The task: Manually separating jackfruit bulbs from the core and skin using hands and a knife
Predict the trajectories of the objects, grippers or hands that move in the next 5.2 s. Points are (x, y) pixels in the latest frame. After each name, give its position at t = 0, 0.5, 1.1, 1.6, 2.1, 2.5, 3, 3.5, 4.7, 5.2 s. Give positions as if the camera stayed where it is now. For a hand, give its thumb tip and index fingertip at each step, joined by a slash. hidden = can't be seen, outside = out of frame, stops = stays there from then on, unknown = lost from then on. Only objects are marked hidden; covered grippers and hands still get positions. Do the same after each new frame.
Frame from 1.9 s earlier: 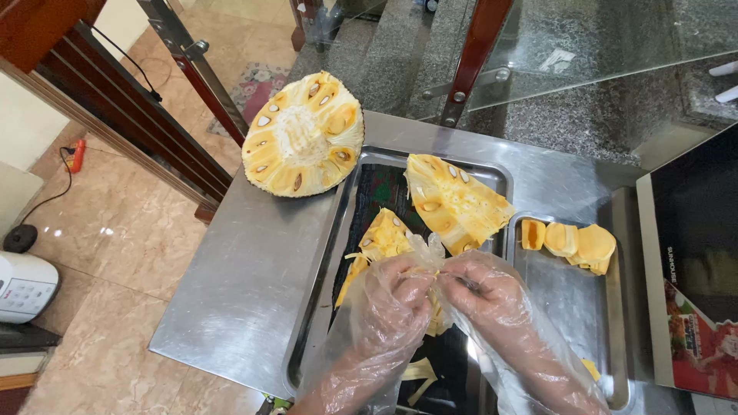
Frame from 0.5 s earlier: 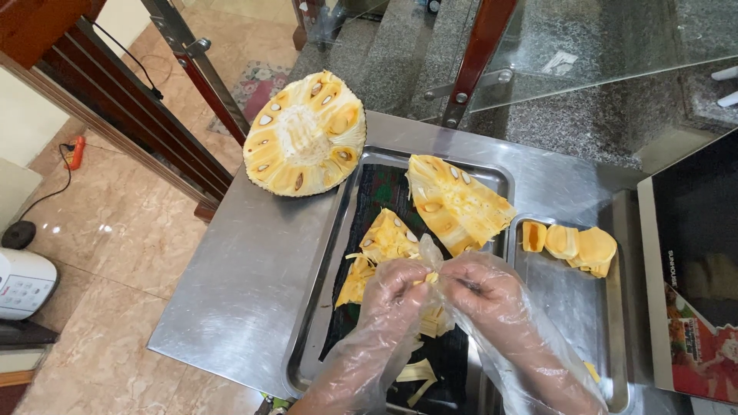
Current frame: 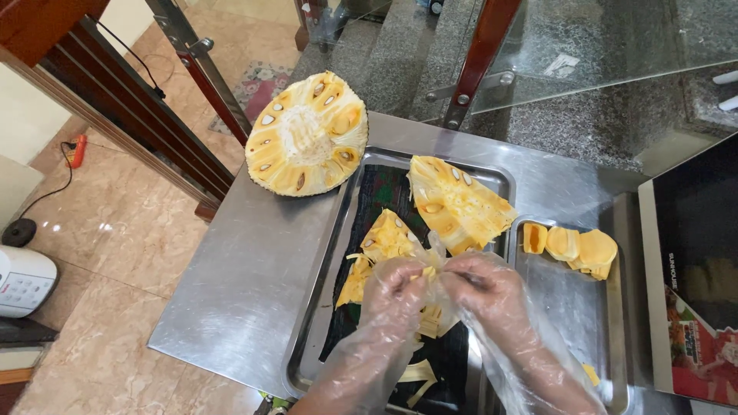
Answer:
small yellow jackfruit bulb: (428, 273) (398, 284) (389, 289) (406, 288) (421, 298) (398, 287) (412, 290) (413, 282) (464, 270) (594, 241)
thin slice of jackfruit flesh: hidden hidden hidden hidden (430, 276) (512, 259) (595, 242) (594, 241) (570, 244) (570, 244)
left hand: (425, 280)/(423, 275) (379, 297)/(395, 265) (385, 261)/(389, 257) (400, 268)/(397, 265) (415, 275)/(417, 270) (396, 257)/(405, 257) (406, 260)/(417, 259) (389, 250)/(418, 245) (382, 245)/(418, 221) (358, 255)/(368, 228)
right hand: (445, 282)/(439, 274) (454, 284)/(452, 283) (465, 289)/(457, 260) (453, 290)/(447, 260) (434, 297)/(424, 264) (521, 274)/(528, 253) (603, 255)/(597, 233) (602, 247)/(606, 229) (472, 287)/(463, 257) (583, 253)/(596, 237)

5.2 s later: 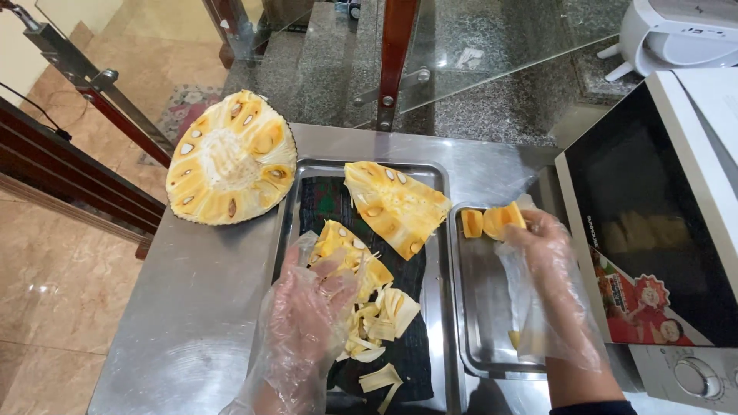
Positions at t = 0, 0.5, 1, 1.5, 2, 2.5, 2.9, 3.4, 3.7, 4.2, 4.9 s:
small yellow jackfruit bulb: (511, 217) (463, 213) (465, 220) stops
large jackfruit bulb with pale fibers: (395, 311) (395, 311) (395, 311) (395, 311) (391, 307) (387, 309) (412, 306) (399, 314) (381, 307) (357, 309) (351, 317)
left hand: (289, 273)/(300, 243) (292, 275)/(301, 249) (208, 281)/(232, 257) (229, 294)/(178, 272) (248, 300)/(192, 282) (252, 304)/(210, 285) (264, 304)/(227, 280) (304, 318)/(301, 285) (383, 361)/(357, 287) (350, 342)/(341, 284) (336, 343)/(338, 282)
right hand: (505, 229)/(514, 212) (460, 223)/(465, 224) (483, 211)/(499, 189) (382, 280)/(373, 264) (397, 324)/(398, 284) (396, 334)/(385, 266) (414, 328)/(409, 258) (410, 308)/(392, 282) (395, 323)/(386, 277) (385, 333)/(377, 270) (392, 287)/(391, 278)

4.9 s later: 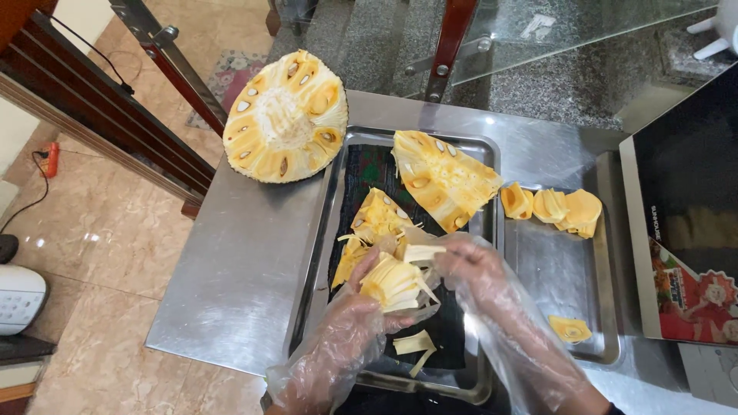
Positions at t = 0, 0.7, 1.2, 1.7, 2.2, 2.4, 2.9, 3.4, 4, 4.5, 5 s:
large jackfruit bulb with pale fibers: (392, 284) (376, 286) (375, 284) (376, 281) (385, 276) (389, 275) (400, 268) stops
left hand: (379, 304)/(382, 249) (359, 272)/(369, 254) (356, 267)/(366, 257) (338, 258)/(370, 251) (372, 274)/(384, 244) (379, 282)/(388, 242) (396, 289)/(393, 238) (403, 286)/(401, 237) (403, 287)/(400, 236) (391, 278)/(403, 233) (395, 278)/(394, 229)
right hand: (436, 259)/(433, 251) (444, 242)/(440, 258) (441, 243)/(436, 256) (421, 273)/(413, 254) (415, 277)/(413, 269) (421, 262)/(421, 258) (431, 264)/(437, 256) (429, 259)/(433, 258) (435, 261)/(430, 254) (434, 263)/(437, 257) (436, 267)/(442, 255)

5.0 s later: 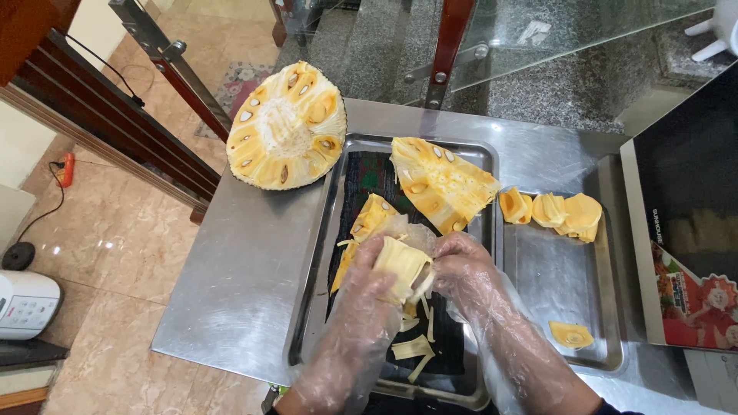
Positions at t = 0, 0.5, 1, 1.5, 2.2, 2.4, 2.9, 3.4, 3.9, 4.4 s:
large jackfruit bulb with pale fibers: (400, 269) (382, 275) (377, 257) (393, 265) (400, 272) (399, 271) (395, 266) (395, 269) (384, 250) (393, 247)
left hand: (391, 280)/(392, 232) (364, 263)/(383, 243) (350, 242)/(379, 233) (384, 238)/(402, 237) (392, 253)/(398, 241) (391, 250)/(401, 241) (363, 243)/(398, 238) (360, 250)/(398, 235) (349, 230)/(373, 217) (365, 230)/(391, 216)
right hand: (434, 269)/(440, 258) (441, 272)/(443, 278) (426, 274)/(425, 267) (422, 272)/(416, 268) (423, 282)/(418, 269) (423, 281)/(418, 267) (451, 247)/(447, 243) (444, 249)/(439, 247) (426, 269)/(424, 253) (411, 277)/(407, 262)

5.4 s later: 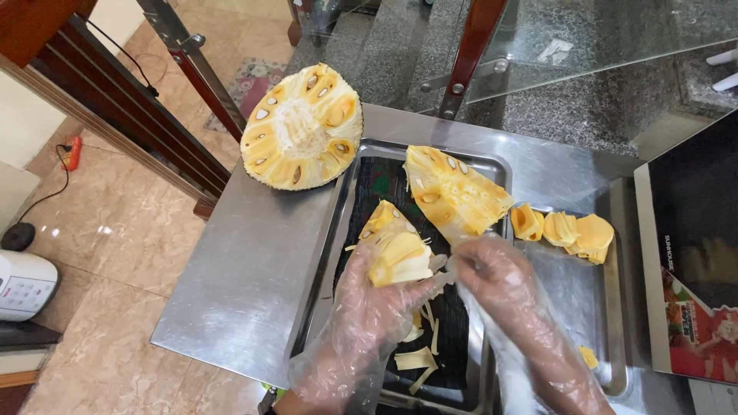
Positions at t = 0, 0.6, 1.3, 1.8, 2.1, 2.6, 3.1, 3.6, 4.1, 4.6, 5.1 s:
large jackfruit bulb with pale fibers: (400, 259) (405, 273) (404, 279) (390, 263) (393, 261) (395, 262) (390, 261) (393, 270) (389, 277) (394, 256) (401, 263)
left hand: (369, 245)/(403, 233) (391, 277)/(405, 236) (389, 279)/(404, 244) (362, 258)/(372, 227) (366, 260)/(375, 225) (400, 271)/(376, 229) (378, 261)/(379, 225) (400, 278)/(382, 243) (370, 256)/(403, 248) (357, 233)/(407, 226) (366, 233)/(417, 231)
right hand: (454, 267)/(450, 257) (434, 274)/(433, 268) (437, 283)/(440, 277) (433, 292)/(441, 289) (438, 287)/(442, 282) (428, 284)/(426, 250) (419, 292)/(414, 243) (443, 281)/(442, 253) (445, 273)/(441, 261) (443, 278)/(444, 269) (441, 283)/(433, 261)

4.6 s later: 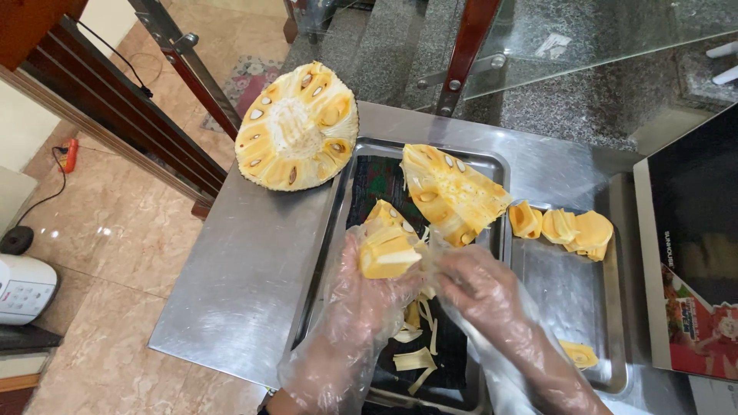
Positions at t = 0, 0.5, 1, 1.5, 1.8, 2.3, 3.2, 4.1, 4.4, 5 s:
large jackfruit bulb with pale fibers: (387, 254) (394, 260) (399, 269) (405, 278) (406, 282) (406, 286) (405, 287) (377, 265) (387, 255) (411, 249)
left hand: (349, 231)/(401, 223) (359, 231)/(410, 228) (370, 236)/(408, 233) (382, 246)/(413, 259) (386, 247)/(413, 259) (388, 252)/(413, 265) (387, 253)/(410, 266) (348, 249)/(372, 238) (358, 243)/(376, 223) (367, 248)/(408, 241)
right hand: (437, 275)/(438, 265) (434, 279)/(426, 258) (436, 287)/(427, 267) (439, 296)/(431, 277) (443, 298)/(434, 279) (440, 291)/(433, 284) (436, 293)/(429, 282) (451, 294)/(451, 271) (443, 288)/(455, 283) (423, 271)/(426, 224)

